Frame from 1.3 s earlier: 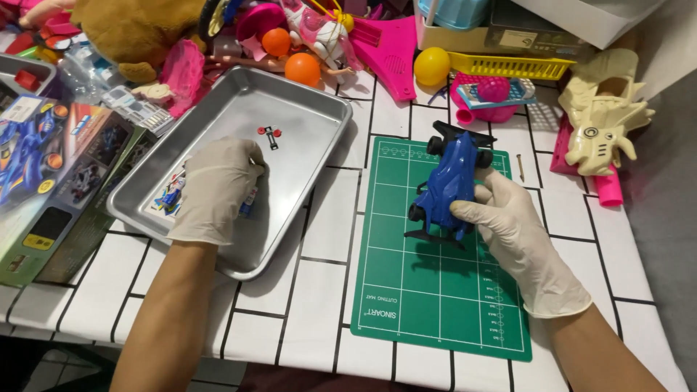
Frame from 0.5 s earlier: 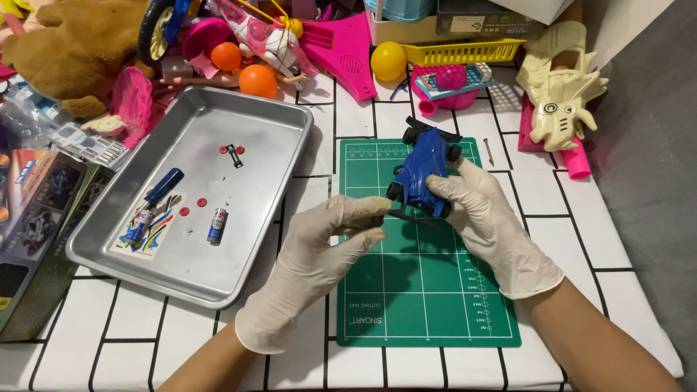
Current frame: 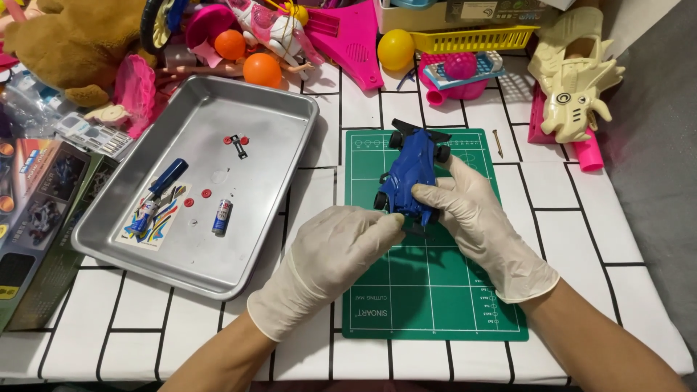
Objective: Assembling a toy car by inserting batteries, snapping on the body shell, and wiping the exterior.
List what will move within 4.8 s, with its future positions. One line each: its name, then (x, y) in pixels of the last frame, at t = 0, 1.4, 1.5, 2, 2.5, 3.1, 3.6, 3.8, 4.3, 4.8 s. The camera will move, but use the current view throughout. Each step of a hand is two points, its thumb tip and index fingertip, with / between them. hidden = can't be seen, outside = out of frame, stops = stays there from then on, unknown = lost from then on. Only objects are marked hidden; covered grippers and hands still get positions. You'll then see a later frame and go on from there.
blue toy car body shell: (412, 174) (403, 184) (405, 184) (407, 182) (410, 178) (404, 184) (400, 191) stops
black toy car chassis: (412, 183) (404, 192) (405, 192) (406, 191) (409, 188) (404, 192) (405, 198) stops
left hand: (387, 224)/(401, 205) (392, 217)/(401, 224) (394, 215)/(399, 223) (397, 203)/(389, 217) (400, 210)/(388, 212) (369, 201)/(355, 163) (383, 234)/(379, 200) stops
right hand: (403, 188)/(418, 148) (386, 202)/(404, 164) (389, 201)/(406, 163) (394, 195)/(409, 166) (398, 192)/(414, 157) (402, 205)/(438, 149) (396, 210)/(421, 140) (396, 214)/(409, 151) (405, 215)/(406, 175) (393, 231)/(397, 225)

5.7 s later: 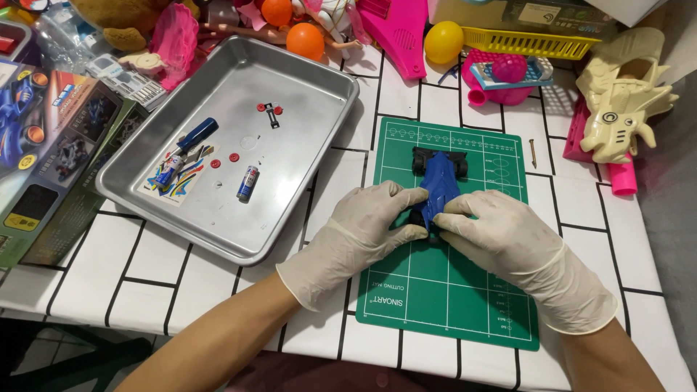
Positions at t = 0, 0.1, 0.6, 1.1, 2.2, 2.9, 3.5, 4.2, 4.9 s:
blue toy car body shell: (439, 185) (439, 185) (439, 185) (444, 189) (459, 187) (462, 185) (465, 185) (460, 186) (456, 187)
black toy car chassis: (438, 196) (438, 196) (438, 195) (435, 199) (442, 216) stops
black battery retaining clip: (272, 115) (272, 115) (272, 115) (272, 115) hidden (417, 199) (425, 195) stops
left hand: (422, 232)/(428, 190) (422, 233)/(428, 189) (426, 232)/(424, 191) (440, 221)/(432, 183) (275, 125)/(266, 125) (420, 211)/(416, 189) (440, 203)/(435, 188) (446, 202)/(439, 192) (441, 199)/(439, 194)
right hand: (443, 227)/(438, 221) (444, 227)/(438, 223) (438, 262)/(434, 248) (454, 234)/(441, 183) (469, 211)/(460, 181) (469, 203)/(463, 175) (471, 203)/(466, 175) (464, 203)/(461, 178) (462, 203)/(459, 179)

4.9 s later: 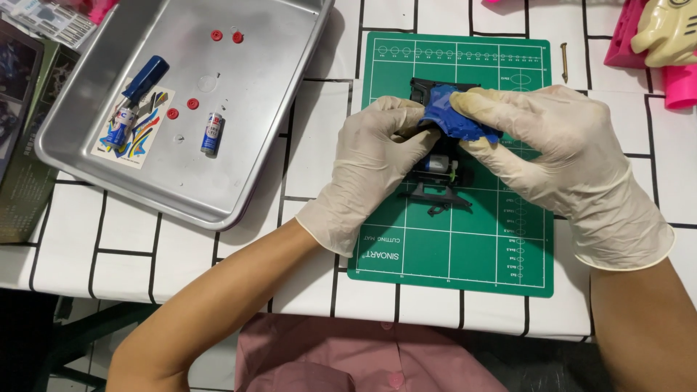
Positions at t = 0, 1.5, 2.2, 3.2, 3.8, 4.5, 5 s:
left hand: (439, 132)/(437, 126) (437, 134)/(440, 127) (435, 137)/(438, 129) (422, 137)/(424, 122) (427, 140)/(435, 116) (438, 127)/(419, 115) (428, 148)/(432, 137)

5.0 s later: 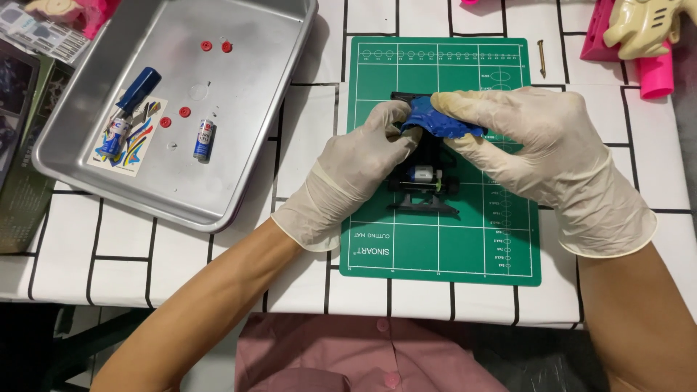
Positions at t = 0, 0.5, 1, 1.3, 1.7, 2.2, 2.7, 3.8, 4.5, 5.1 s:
black battery retaining clip: hidden hidden hidden hidden hidden hidden hidden (400, 131) (397, 157) (395, 158)
left hand: (412, 146)/(416, 136) (441, 135)/(413, 113) (436, 175)/(439, 135) (433, 172)/(426, 136) (427, 167)/(423, 136) (416, 146)/(416, 138) (415, 145)/(409, 105) (401, 135)/(391, 132) (389, 159)/(393, 149) (374, 169)/(388, 163)

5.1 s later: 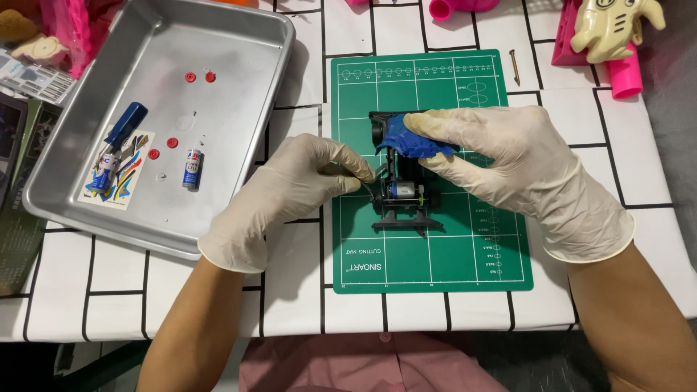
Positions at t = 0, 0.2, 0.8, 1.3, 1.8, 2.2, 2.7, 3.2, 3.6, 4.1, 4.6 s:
black battery retaining clip: (378, 174) (378, 174) (379, 173) (377, 174) (373, 171) (383, 153) hidden hidden hidden hidden hidden
left hand: (358, 186)/(371, 179) (357, 180)/(363, 177) (369, 175)/(362, 173) (355, 178)/(362, 169) (357, 177)/(366, 166) (389, 160)/(388, 148) (394, 157)/(400, 147) (393, 156)/(400, 145) (393, 155)/(399, 145) (389, 156)/(397, 143) (384, 158)/(392, 155)

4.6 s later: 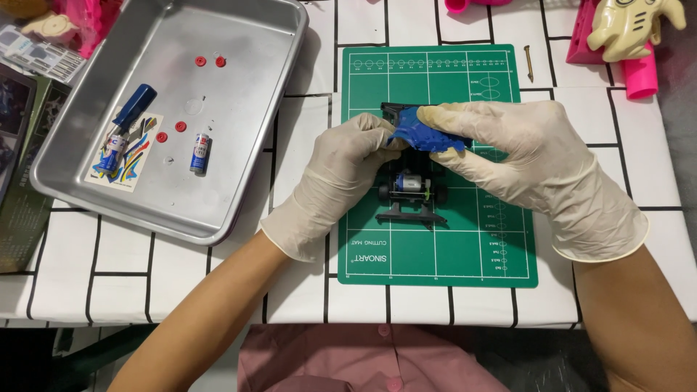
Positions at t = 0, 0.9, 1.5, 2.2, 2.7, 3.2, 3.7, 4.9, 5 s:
blue toy car body shell: (425, 131) (425, 134) (426, 135) (425, 136) (420, 139) (412, 152) (409, 158) (412, 154) (413, 153)
left hand: (395, 149)/(404, 146) (386, 160)/(394, 158) (403, 160)/(419, 158) (329, 133)/(366, 132) (400, 165)/(392, 87) (398, 192)/(391, 96) (401, 211)/(395, 100) (405, 169)/(370, 80) (412, 163)/(359, 84)
right hand: (439, 152)/(428, 118) (438, 154)/(428, 118) (441, 152)/(429, 119) (438, 158)/(427, 121) (434, 162)/(423, 122) (429, 187)/(412, 143) (431, 194)/(404, 157) (444, 206)/(413, 158) (445, 206)/(412, 159)

